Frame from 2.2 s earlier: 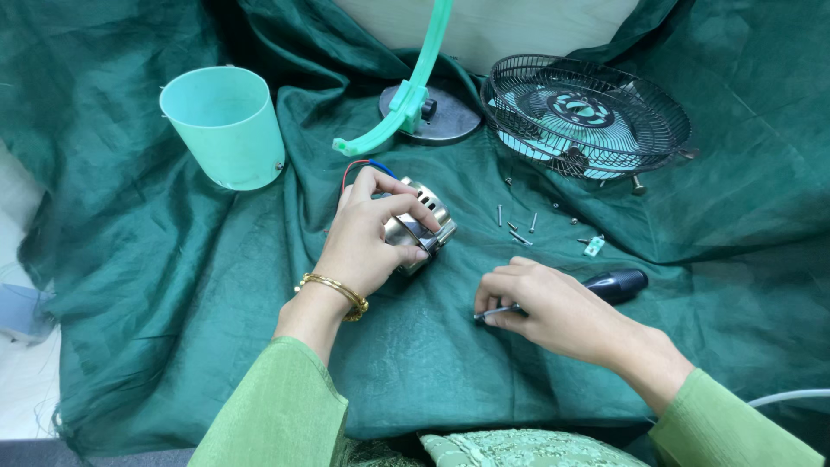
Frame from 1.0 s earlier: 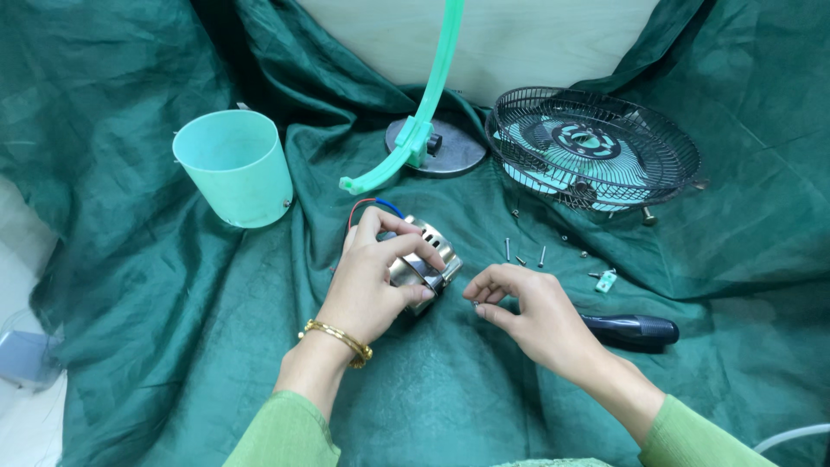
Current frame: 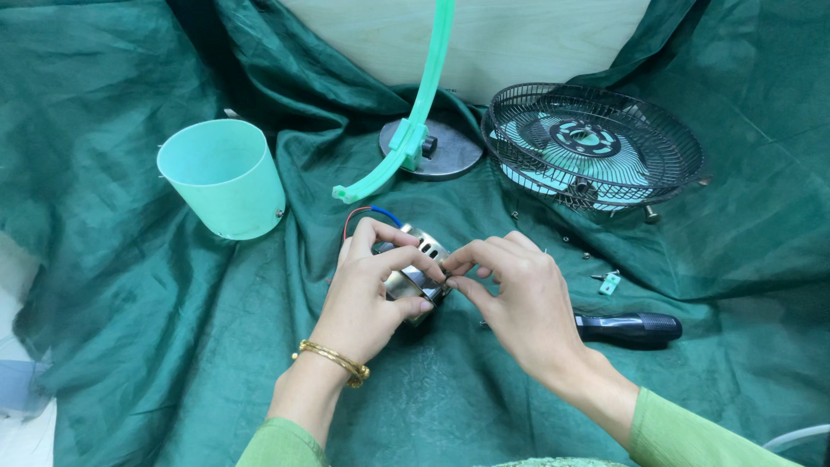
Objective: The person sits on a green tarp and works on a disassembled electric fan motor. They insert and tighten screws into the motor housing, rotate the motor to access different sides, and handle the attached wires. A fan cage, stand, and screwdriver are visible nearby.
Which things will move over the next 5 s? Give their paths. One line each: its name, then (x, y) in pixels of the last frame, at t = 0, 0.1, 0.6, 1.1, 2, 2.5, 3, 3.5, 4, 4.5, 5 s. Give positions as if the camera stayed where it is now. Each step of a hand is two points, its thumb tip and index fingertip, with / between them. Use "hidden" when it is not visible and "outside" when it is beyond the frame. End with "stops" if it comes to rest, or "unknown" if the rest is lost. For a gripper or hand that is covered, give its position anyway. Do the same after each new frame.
right hand: (453, 284)/(452, 265) (454, 285)/(455, 267) (458, 285)/(454, 268) (458, 282)/(462, 263) (454, 283)/(457, 270) (457, 284)/(460, 271) (454, 284)/(456, 271) (458, 286)/(459, 272) (461, 300)/(453, 276) stops

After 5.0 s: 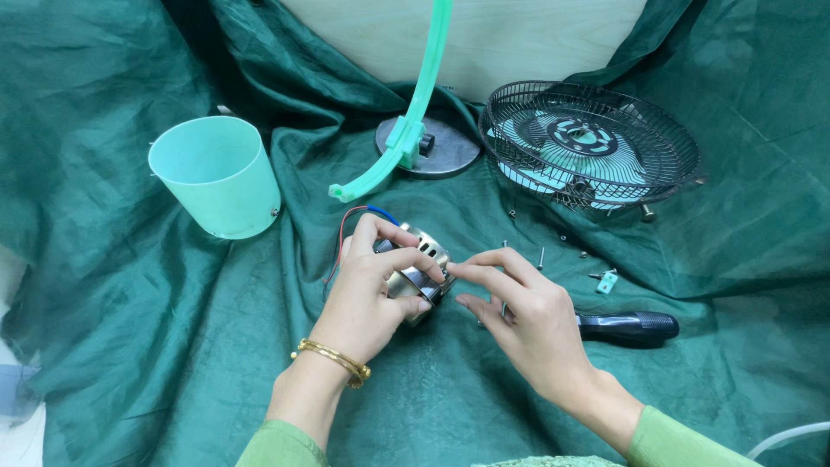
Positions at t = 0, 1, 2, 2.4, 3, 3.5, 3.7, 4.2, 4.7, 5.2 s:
right hand: (462, 303)/(453, 265) (471, 316)/(449, 272) (456, 284)/(460, 272) (451, 276)/(459, 269) (450, 279)/(462, 274) (452, 280)/(461, 273) (455, 280)/(464, 274) (458, 278)/(464, 275) (450, 281)/(457, 273) (453, 282)/(462, 273)

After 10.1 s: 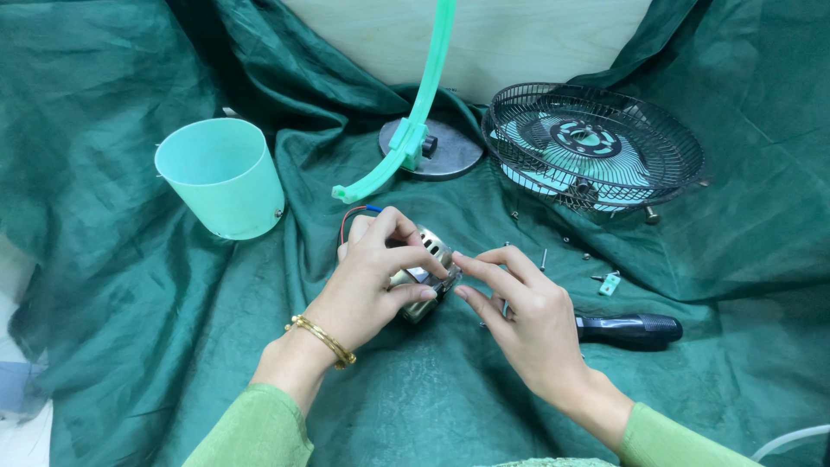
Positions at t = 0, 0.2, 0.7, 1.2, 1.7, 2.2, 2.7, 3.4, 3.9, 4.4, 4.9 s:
small metal nut: (456, 274) (459, 321) (461, 292) (463, 265) (451, 266) (449, 268) hidden hidden hidden (446, 276) (463, 269)
left hand: (430, 303)/(441, 278) (429, 304)/(440, 282) (432, 300)/(431, 269) (433, 303)/(436, 272) (432, 298)/(441, 276) (434, 300)/(441, 280) (435, 303)/(442, 282) (433, 301)/(442, 279) (432, 301)/(441, 278) (428, 305)/(435, 281) (413, 300)/(431, 280)
right hand: (462, 295)/(457, 259) (467, 291)/(463, 266) (458, 326)/(461, 315) (469, 269)/(466, 270) (459, 269)/(458, 274) (456, 276)/(456, 271) (459, 276)/(454, 264) (466, 284)/(457, 267) (465, 286)/(454, 270) (451, 282)/(453, 268) (472, 268)/(468, 268)

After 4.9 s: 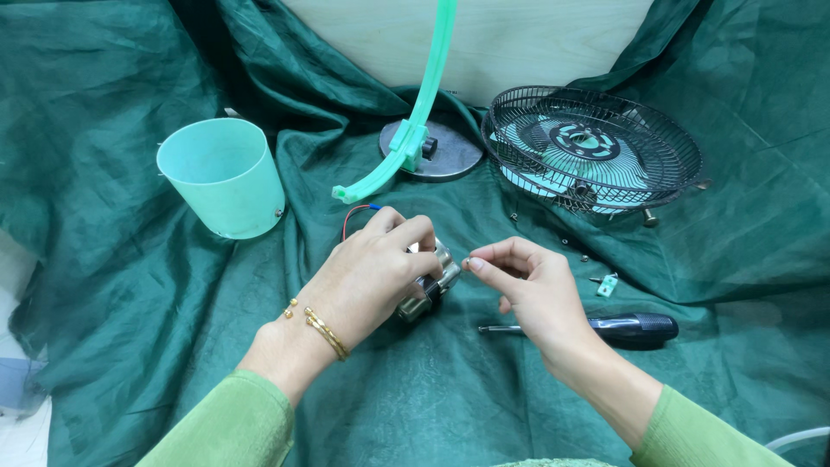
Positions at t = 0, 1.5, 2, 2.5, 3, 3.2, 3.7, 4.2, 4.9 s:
small metal nut: (466, 263) (448, 271) hidden hidden hidden hidden (450, 265) stops
right hand: (475, 263)/(470, 263) (451, 280)/(454, 263) (454, 276)/(453, 262) (456, 278)/(451, 264) (454, 280)/(455, 265) (454, 281)/(450, 265) (458, 273)/(456, 249) (453, 263)/(452, 256) (450, 269)/(451, 260)

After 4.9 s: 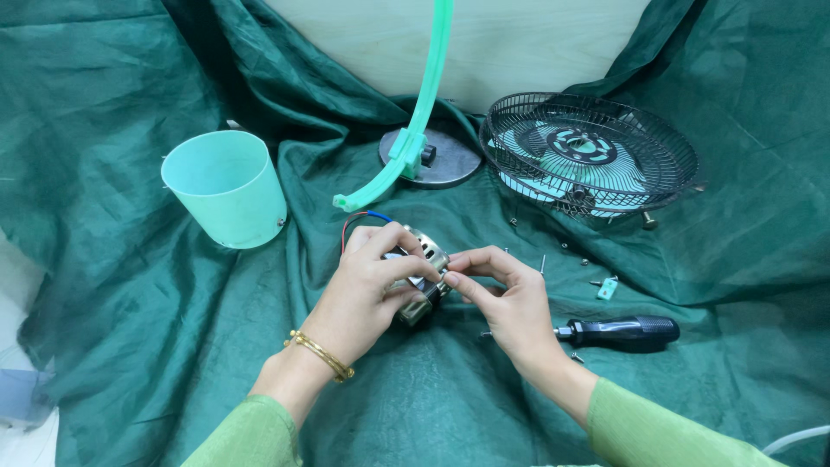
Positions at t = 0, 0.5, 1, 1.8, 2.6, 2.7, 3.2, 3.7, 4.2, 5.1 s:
right hand: (448, 277)/(449, 268) (451, 280)/(448, 269) (453, 279)/(454, 268) (458, 285)/(449, 268) (452, 274)/(444, 266) (450, 276)/(442, 267) (448, 271)/(452, 247) (442, 259)/(443, 255) (461, 239)/(446, 253) (451, 264)/(448, 257)

